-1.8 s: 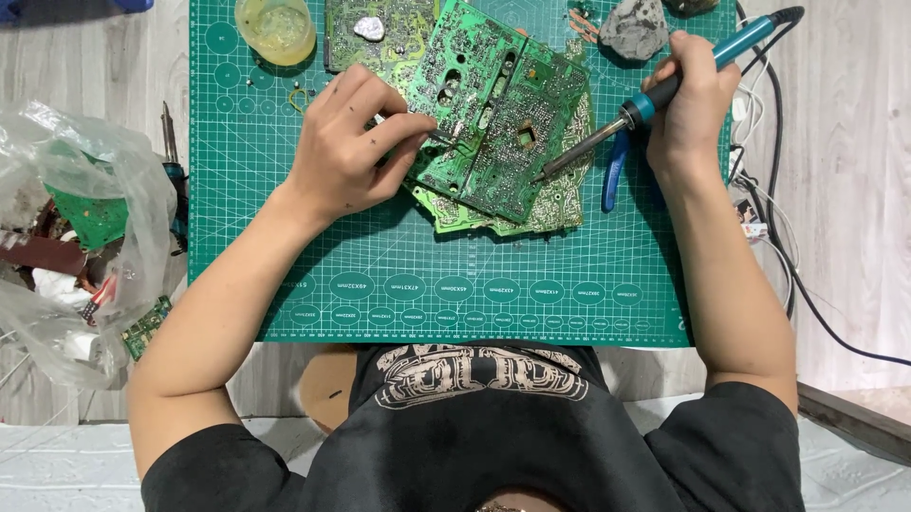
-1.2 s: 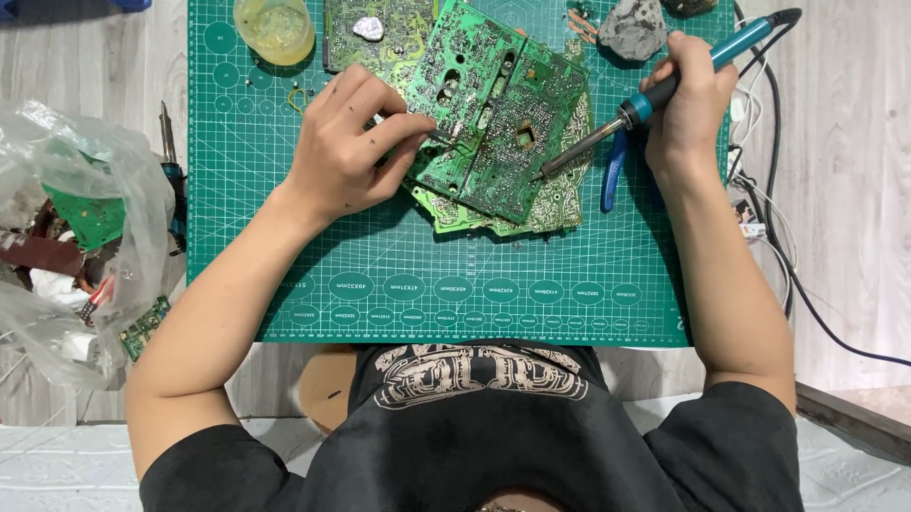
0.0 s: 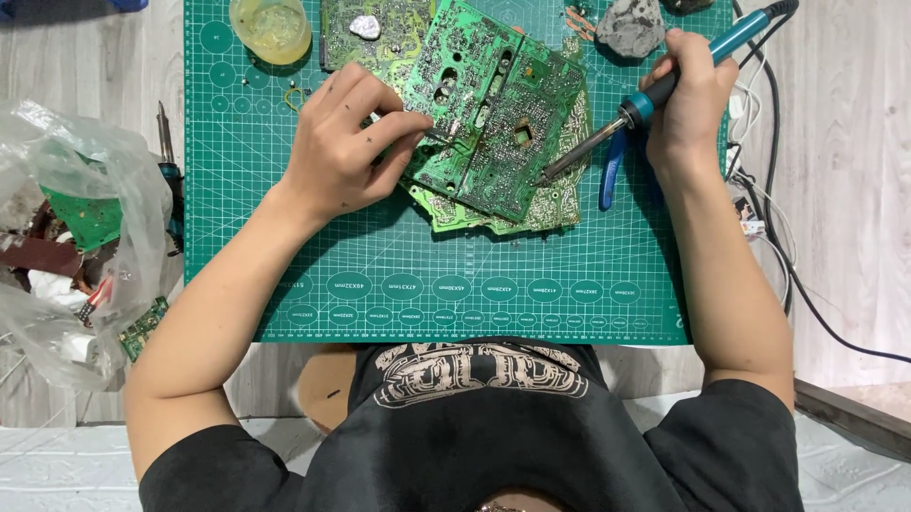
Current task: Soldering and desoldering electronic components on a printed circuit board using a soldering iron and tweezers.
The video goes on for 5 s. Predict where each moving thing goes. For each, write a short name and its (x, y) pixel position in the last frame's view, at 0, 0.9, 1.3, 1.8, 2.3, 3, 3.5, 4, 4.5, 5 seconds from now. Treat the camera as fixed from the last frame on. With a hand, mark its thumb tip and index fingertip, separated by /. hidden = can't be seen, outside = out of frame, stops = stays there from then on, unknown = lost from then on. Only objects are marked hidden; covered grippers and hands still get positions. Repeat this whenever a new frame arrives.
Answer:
teal and black soldering iron: (653, 95) (656, 94) (656, 93) (658, 91) (645, 96) (644, 97) (643, 97) (638, 104) (632, 104) (602, 116)
curved metal tweezers: (421, 128) (422, 127) (421, 127) (421, 127) (420, 127) (419, 126) (419, 126) (421, 126) (413, 114) (391, 96)
left hand: (419, 123)/(424, 122) (421, 121)/(424, 122) (421, 121)/(424, 122) (420, 122)/(423, 123) (420, 123)/(423, 122) (420, 124)/(423, 123) (419, 124)/(423, 123) (419, 123)/(424, 124) (403, 117)/(415, 113) (390, 93)/(403, 82)
right hand: (683, 35)/(678, 49) (686, 36)/(676, 60) (684, 35)/(675, 62) (686, 33)/(678, 54) (673, 35)/(664, 62) (673, 36)/(666, 60) (672, 35)/(663, 68) (660, 42)/(654, 77) (657, 44)/(652, 74) (631, 69)/(616, 92)

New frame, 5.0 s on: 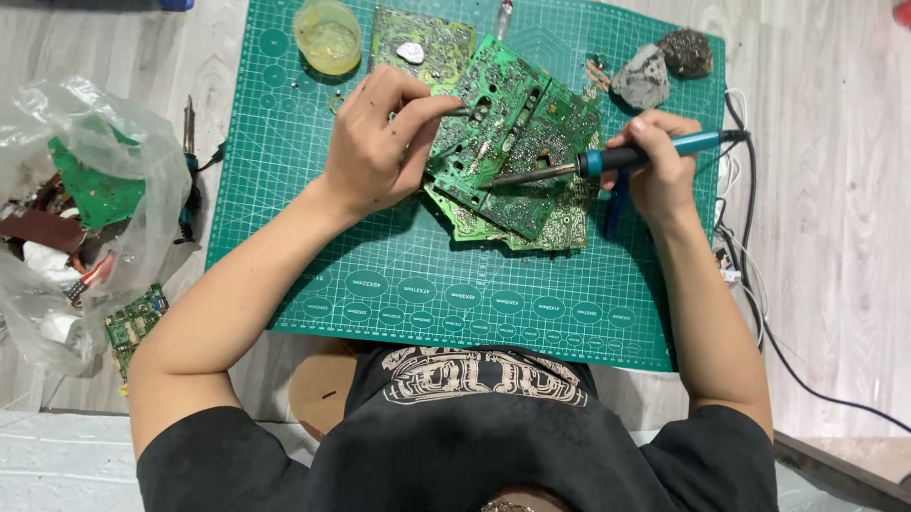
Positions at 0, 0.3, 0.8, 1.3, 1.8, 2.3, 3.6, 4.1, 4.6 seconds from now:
teal and black soldering iron: (609, 159) (599, 152) (593, 133) (559, 159) (555, 174) (557, 171) (554, 175) (560, 173) (667, 93)
curved metal tweezers: (441, 112) (402, 63) (385, 50) (359, 6) (343, 7) (353, 14) (362, 21) (366, 25) (416, 49)
left hand: (439, 110)/(456, 102) (400, 65)/(407, 49) (369, 56)/(378, 35) (382, 37)/(365, 39) (370, 27)/(350, 44) (376, 33)/(355, 43) (382, 38)/(362, 49) (387, 38)/(366, 53) (421, 59)/(417, 58)
right hand: (637, 123)/(623, 141) (626, 119)/(613, 136) (628, 104)/(594, 115) (572, 166)/(566, 152) (567, 178)/(558, 169) (568, 176)/(561, 166) (571, 181)/(561, 169) (576, 178)/(566, 168) (693, 60)/(677, 85)

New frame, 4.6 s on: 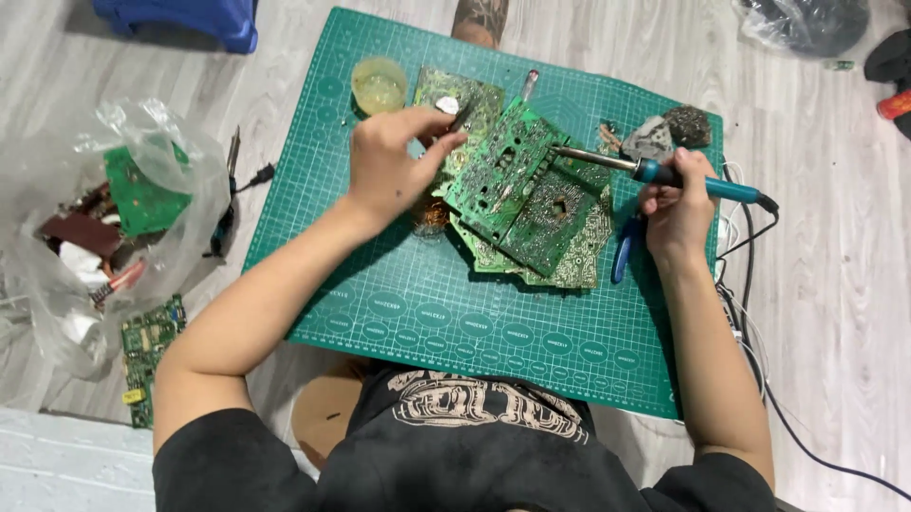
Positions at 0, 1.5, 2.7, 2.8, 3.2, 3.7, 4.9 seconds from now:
teal and black soldering iron: (663, 175) (626, 163) (639, 169) (639, 170) (640, 169) (647, 180) (649, 178)
curved metal tweezers: (455, 122) (464, 140) (460, 144) (460, 145) (461, 143) (463, 145) (471, 131)
left hand: (459, 131)/(455, 129) (463, 146)/(467, 140) (462, 147)/(466, 142) (463, 147)/(466, 142) (461, 148)/(466, 144) (463, 149)/(466, 144) (460, 141)/(467, 132)
right hand: (685, 150)/(672, 169) (650, 156)/(632, 154) (662, 157)/(649, 163) (663, 157)/(650, 163) (662, 157)/(650, 164) (665, 159)/(656, 172) (671, 154)/(657, 175)

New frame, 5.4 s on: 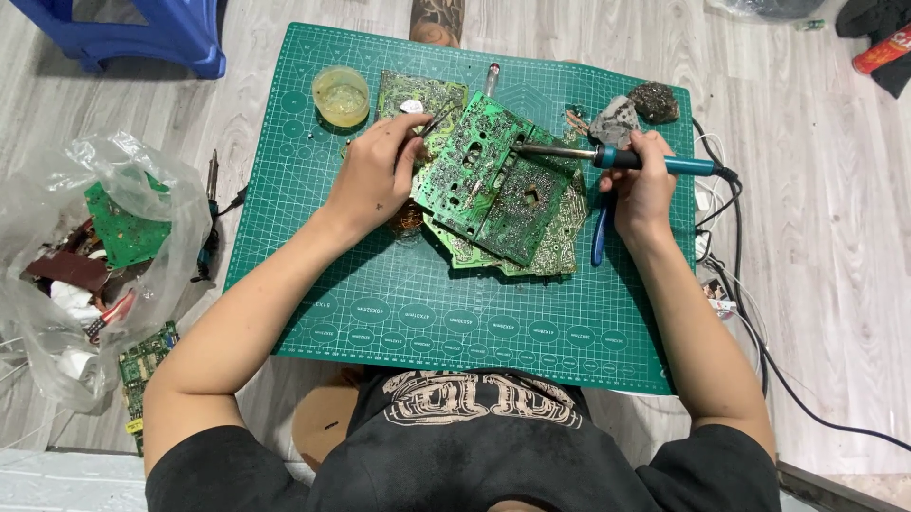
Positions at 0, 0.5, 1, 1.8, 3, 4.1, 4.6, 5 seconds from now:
teal and black soldering iron: (622, 158) (622, 159) (624, 156) (631, 153) (653, 148) (711, 145) (693, 146) (671, 142)
curved metal tweezers: (426, 128) (409, 123) (402, 156) (407, 155) (392, 138) (413, 238) (444, 284) (413, 189)
green and brown two-sided circuit board: (498, 179) (498, 179) (498, 179) (498, 179) (497, 171) (515, 159) (509, 209) (512, 210)
left hand: (417, 136)/(431, 120) (400, 137)/(416, 128) (410, 168)/(411, 162) (417, 167)/(420, 160) (432, 169)/(417, 147) (438, 187)/(420, 203) (465, 253)/(457, 256) (421, 180)/(438, 154)
right hand: (639, 128)/(629, 152) (640, 130)/(629, 154) (642, 129)/(634, 152) (649, 126)/(640, 148) (683, 125)/(663, 143) (761, 142)/(720, 146) (741, 140)/(706, 147) (707, 131)/(680, 144)

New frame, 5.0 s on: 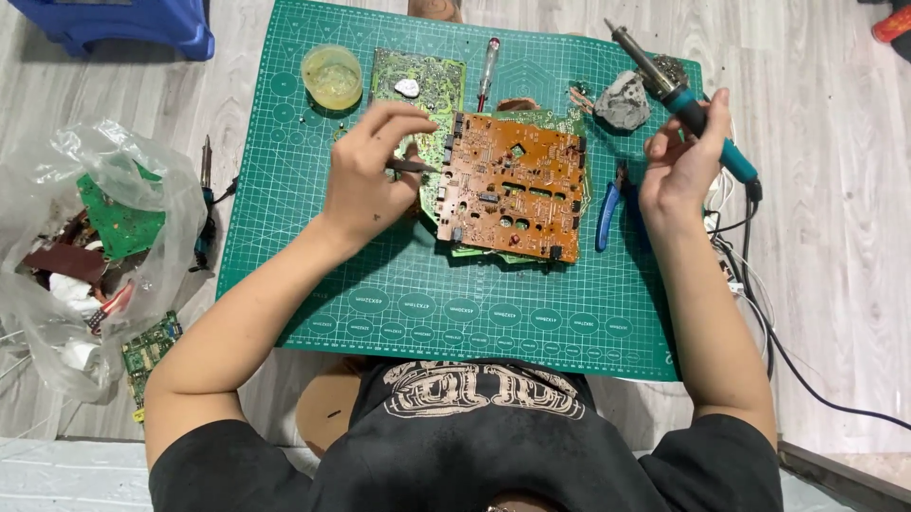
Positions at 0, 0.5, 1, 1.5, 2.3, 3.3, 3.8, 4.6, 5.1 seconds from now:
teal and black soldering iron: (689, 110) (683, 101) (671, 118) (663, 120) (670, 123) (675, 130) stops
blue-handled flush cutters: (621, 205) (621, 205) (621, 205) (621, 205) (621, 205) (621, 206) (633, 183) (589, 192) (582, 195)
right hand: (729, 97)/(698, 111) (697, 102)/(692, 99) (694, 119)/(671, 123) (691, 124)/(661, 128) (699, 128)/(666, 133) (612, 206)/(661, 223) (615, 190)/(662, 167) (583, 192)/(586, 156) (572, 190)/(577, 155)

